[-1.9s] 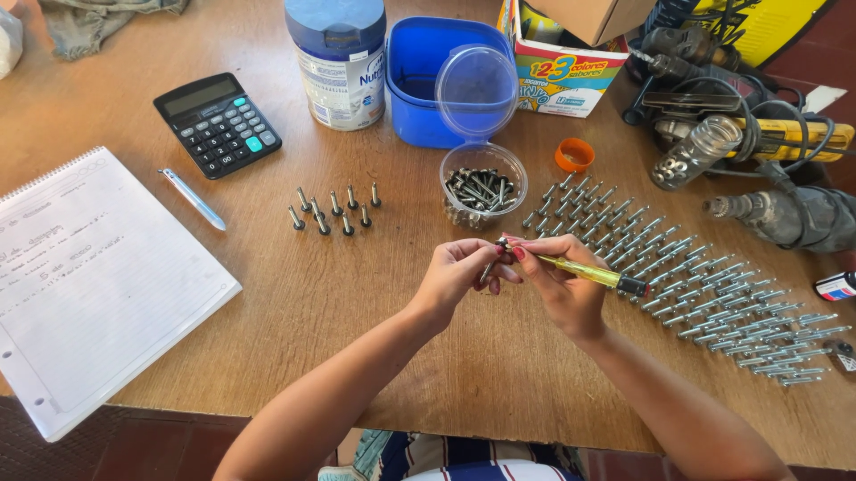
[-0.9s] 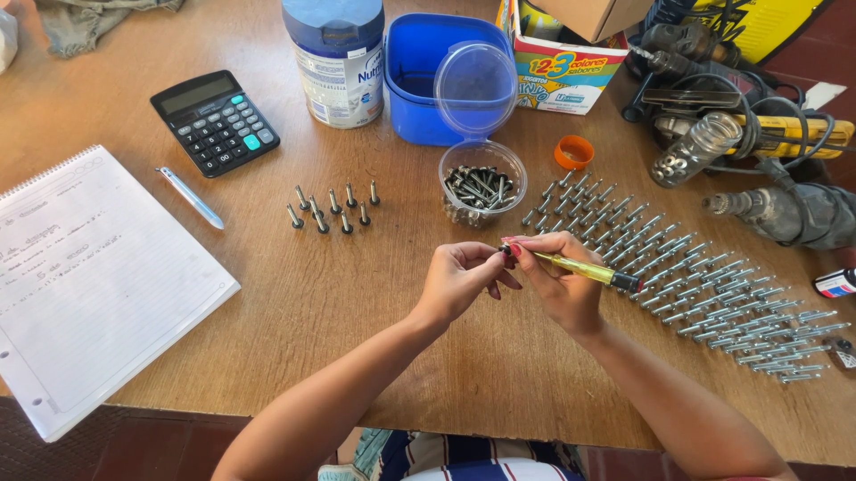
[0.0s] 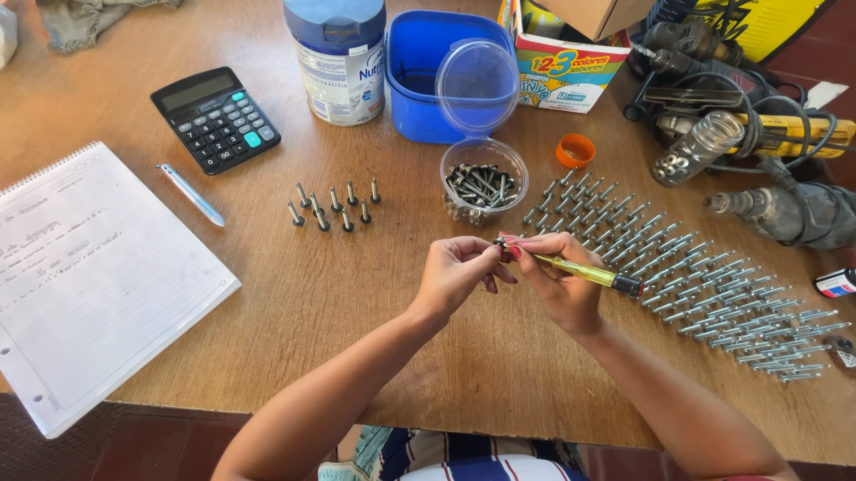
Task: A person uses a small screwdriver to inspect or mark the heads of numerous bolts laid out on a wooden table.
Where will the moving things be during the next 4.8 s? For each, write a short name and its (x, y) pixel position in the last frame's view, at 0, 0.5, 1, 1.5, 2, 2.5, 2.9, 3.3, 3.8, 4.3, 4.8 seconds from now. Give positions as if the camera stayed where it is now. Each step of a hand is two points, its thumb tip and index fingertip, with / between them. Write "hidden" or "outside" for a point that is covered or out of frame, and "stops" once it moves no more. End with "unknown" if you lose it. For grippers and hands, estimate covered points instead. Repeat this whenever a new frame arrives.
left hand: (504, 250)/(513, 255) (505, 256)/(509, 257) (501, 259)/(499, 258) (506, 255)/(507, 251) (505, 249)/(511, 248) (502, 250)/(506, 248) (504, 253)/(506, 249) (501, 255)/(499, 251) (503, 254)/(501, 251) (499, 259)/(495, 256) (499, 245)/(504, 249)

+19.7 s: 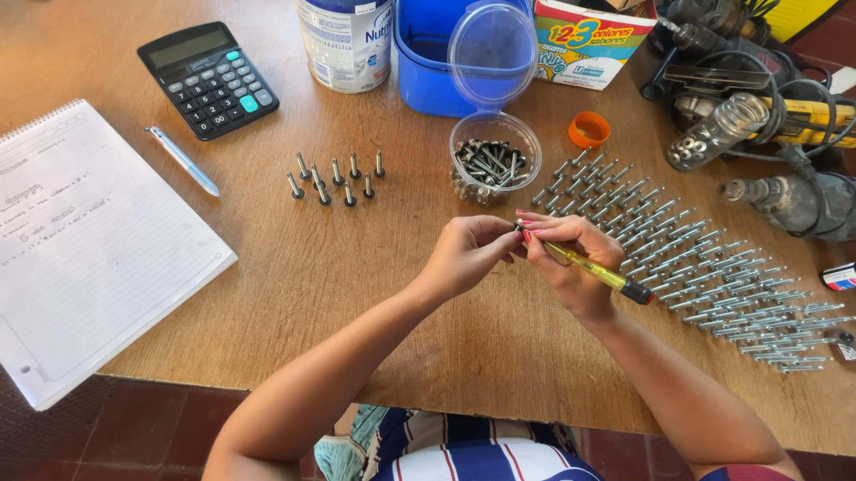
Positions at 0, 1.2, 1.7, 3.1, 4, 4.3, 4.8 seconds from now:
left hand: (521, 237)/(529, 232) (521, 235)/(523, 221) stops

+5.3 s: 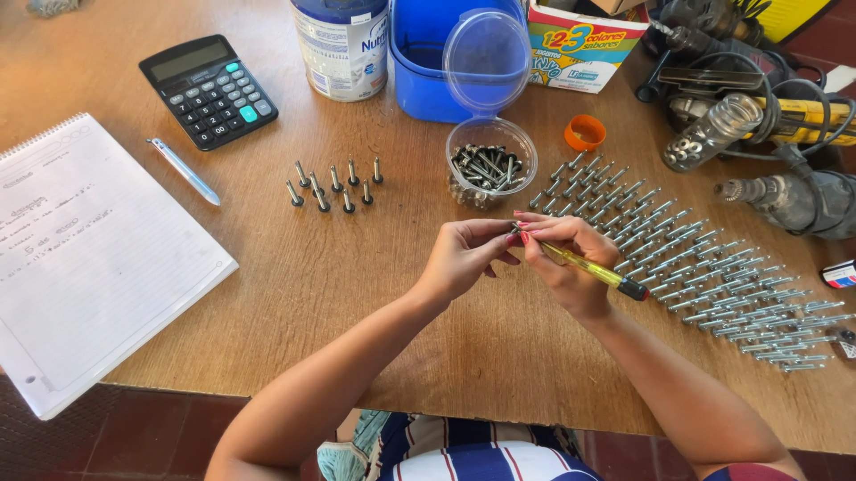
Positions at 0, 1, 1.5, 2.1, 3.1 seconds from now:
small yellow screwdriver with black cap: (590, 267) (558, 263) (563, 259) (565, 266) (496, 137)
left hand: (516, 239)/(519, 223) (513, 222)/(517, 215) (520, 231)/(517, 214) (513, 224)/(511, 209) (520, 252)/(523, 239)
right hand: (518, 236)/(529, 239) (505, 237)/(493, 236) (497, 244)/(497, 243) (495, 245)/(491, 242) (502, 136)/(504, 138)

